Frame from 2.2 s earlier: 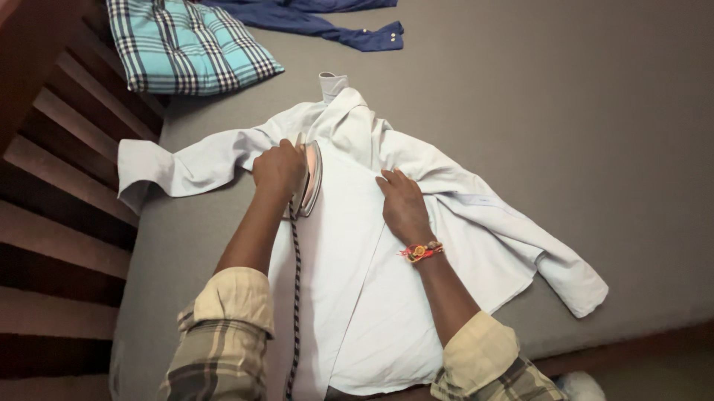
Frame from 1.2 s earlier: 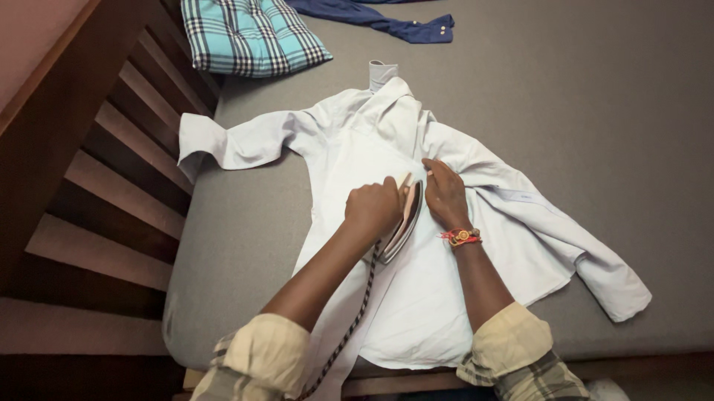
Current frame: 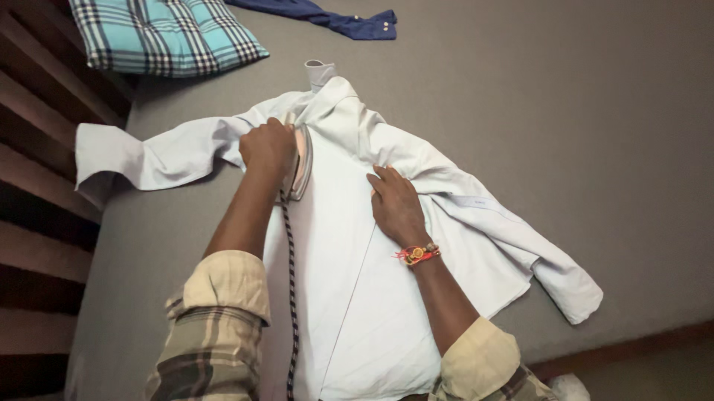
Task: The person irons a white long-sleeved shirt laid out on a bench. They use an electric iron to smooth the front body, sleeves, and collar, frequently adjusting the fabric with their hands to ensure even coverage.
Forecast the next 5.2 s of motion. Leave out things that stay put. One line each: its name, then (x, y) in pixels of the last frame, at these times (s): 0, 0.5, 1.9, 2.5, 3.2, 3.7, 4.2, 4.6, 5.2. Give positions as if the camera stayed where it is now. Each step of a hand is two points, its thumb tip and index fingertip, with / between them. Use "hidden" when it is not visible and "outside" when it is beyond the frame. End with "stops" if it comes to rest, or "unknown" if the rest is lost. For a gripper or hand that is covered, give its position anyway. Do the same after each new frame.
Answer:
electric iron: (297, 163) (293, 154) (261, 252) (190, 388) (120, 396) (124, 392) (127, 381) (126, 374) outside
white long-sleeved shirt: (357, 228) (357, 230) (353, 231) (350, 236) (344, 246) (343, 250) (334, 257) (359, 229) (348, 248)
left hand: (290, 123)/(274, 135) (285, 117)/(269, 128) (261, 207)/(243, 215) (199, 325)/(178, 338) (128, 331)/(114, 346) (129, 325)/(117, 339) (132, 319)/(117, 334) (130, 319)/(115, 335) (142, 319)/(101, 317)
right hand: (374, 192)/(369, 176) (371, 195)/(369, 175) (377, 195)/(377, 174) (377, 194)/(376, 175) outside outside (270, 380)/(231, 374) (486, 71)/(501, 58) (525, 207)/(539, 188)

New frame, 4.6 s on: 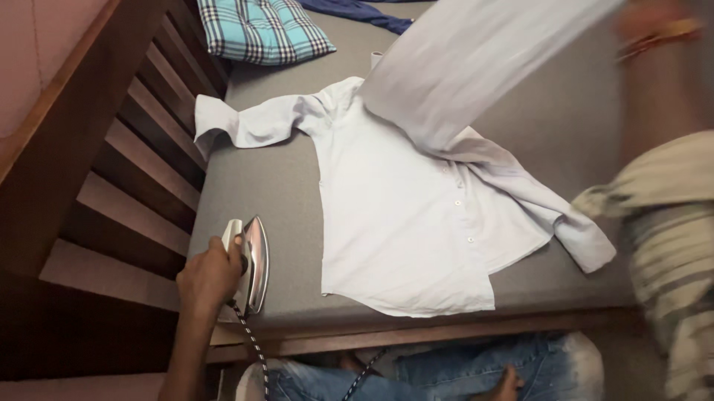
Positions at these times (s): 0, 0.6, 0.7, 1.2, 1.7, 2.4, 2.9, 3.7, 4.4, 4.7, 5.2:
electric iron: (247, 267) (249, 270) (236, 274) (236, 274) (236, 274) (240, 249) (201, 245) (316, 224) (309, 219) (287, 199) (277, 228)
white long-sleeved shirt: (413, 189) (410, 193) (410, 193) (406, 193) (398, 214) (391, 218) (394, 209) (393, 215) (388, 214) (382, 213) (382, 213)
left hand: (237, 240)/(221, 255) (254, 233)/(224, 230) (297, 240)/(269, 225) (307, 249)/(295, 251) (281, 271)/(250, 266) (261, 247)/(228, 234) (193, 253)/(172, 264) (309, 231)/(297, 228) (304, 207)/(281, 188) (287, 212)/(278, 207) (302, 259)/(282, 251)
right hand: (532, 55)/(545, 45) (562, 173)/(575, 158) (544, 204)/(562, 181) (565, 234)/(567, 225) (566, 290)/(578, 265) (482, 61)/(498, 62) (501, 111)/(518, 95) (526, 197)/(523, 193) (381, 234)/(378, 216) (460, 259)/(459, 242) (472, 233)/(471, 219)

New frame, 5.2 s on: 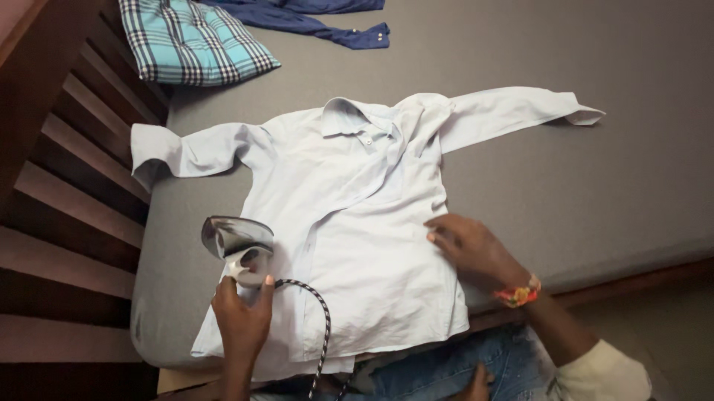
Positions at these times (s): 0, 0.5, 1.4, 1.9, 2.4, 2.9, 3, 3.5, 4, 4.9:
left hand: (271, 280)/(248, 275) (351, 315)/(328, 312) (443, 351)/(435, 315) (457, 336)/(455, 334) (465, 350)/(459, 343) (477, 359)/(464, 339) (474, 364)/(461, 337) (470, 345)/(460, 324) (384, 285)/(350, 263) (379, 295)/(339, 278)
right hand: (431, 238)/(429, 225) (438, 135)/(428, 116) (362, 105)/(359, 85) (408, 134)/(410, 112) (426, 60)/(423, 39) (460, 149)/(456, 142) (469, 142)/(466, 137) (464, 114)/(469, 115) (369, 112)/(363, 92) (412, 138)/(417, 116)

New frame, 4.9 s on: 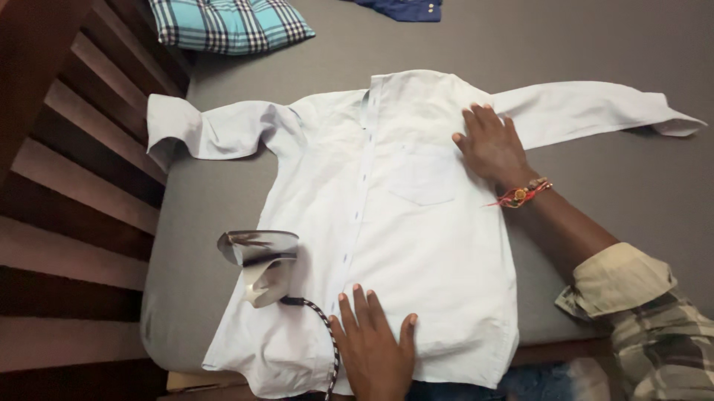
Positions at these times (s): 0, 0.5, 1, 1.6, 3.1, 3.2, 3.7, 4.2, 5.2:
white long-sleeved shirt: (379, 223) (379, 224) (384, 226) (392, 238) (391, 198) (392, 195) (388, 187) (404, 173) (388, 206)
left hand: (411, 316)/(367, 291) (404, 312)/(368, 287) (403, 293)/(367, 263) (412, 209)/(398, 189) (390, 111)/(376, 95) (389, 107)/(375, 90) (387, 104)/(373, 93) (395, 113)/(386, 106) (453, 277)/(424, 243)
right hand: (458, 138)/(467, 113) (519, 127)/(523, 122) (471, 159)/(479, 129) (469, 340)/(476, 293) (465, 91)/(475, 75) (466, 85)/(476, 70) (465, 191)/(458, 163) (513, 242)/(514, 210) (484, 245)/(502, 207)

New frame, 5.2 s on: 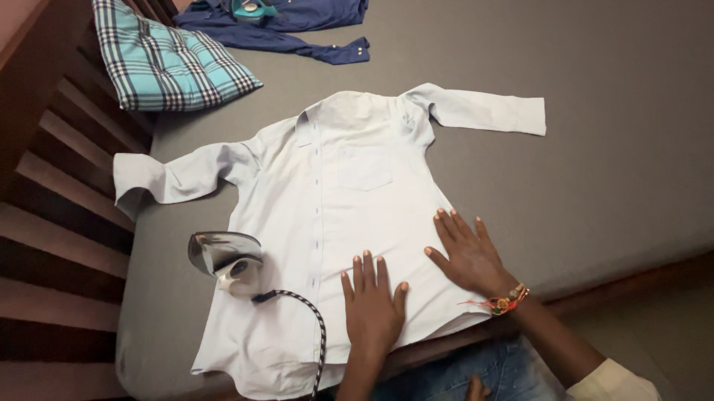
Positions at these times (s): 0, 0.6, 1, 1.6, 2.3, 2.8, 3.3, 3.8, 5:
electric iron: (229, 262) (229, 262) (229, 262) (233, 261) (384, 269) (388, 260) (387, 263) (402, 274) (502, 237)
white long-sleeved shirt: (335, 228) (333, 238) (331, 239) (322, 251) (322, 251) (336, 240) (333, 238) (334, 238) (343, 237)
left hand: (405, 285)/(377, 258) (368, 364)/(368, 335) (363, 367)/(366, 352) outside/(318, 393) (262, 359)/(255, 347) (338, 282)/(325, 258) (332, 286)/(320, 262) (330, 287)/(318, 263) (416, 283)/(401, 256)
right hand: (429, 251)/(440, 215) (431, 263)/(439, 227) (434, 276)/(436, 239) (238, 309)/(252, 283) (372, 256)/(378, 262) (370, 247)/(386, 236) (364, 258)/(384, 245) (386, 266)/(405, 254) (489, 213)/(503, 211)

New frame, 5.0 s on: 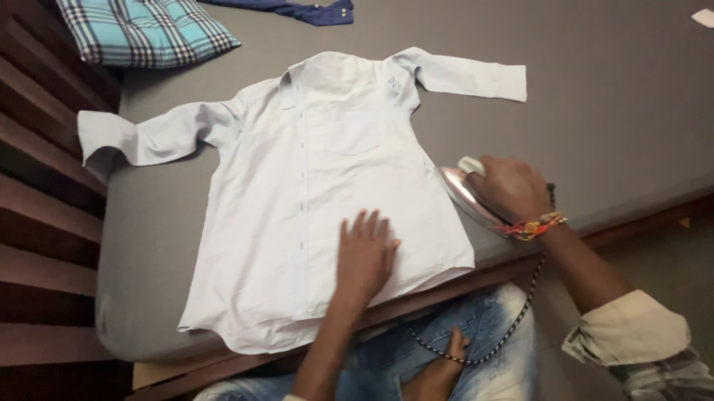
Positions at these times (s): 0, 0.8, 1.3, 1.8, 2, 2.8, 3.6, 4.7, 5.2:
electric iron: (480, 198) (525, 168) (387, 212) (416, 173) (415, 173) (395, 261) (406, 256) stops
white long-sleeved shirt: (324, 192) (326, 188) (330, 183) (329, 184) (329, 184) (327, 188) (330, 172) (334, 157) (333, 152)
left hand: (396, 242)/(381, 217) (502, 217)/(476, 187) (328, 203)/(319, 184) (330, 208)/(316, 185) (329, 209)/(315, 185) (328, 204)/(310, 184) (324, 147)/(314, 138) (323, 111)/(312, 95) (318, 108)/(307, 97)
right hand: (469, 172)/(482, 172) (532, 136)/(546, 136) (377, 197)/(393, 187) (401, 148)/(418, 149) (408, 148)/(421, 149) (385, 256)/(396, 237) (447, 95)/(438, 110) (375, 105)/(383, 84) (374, 113)/(382, 91)

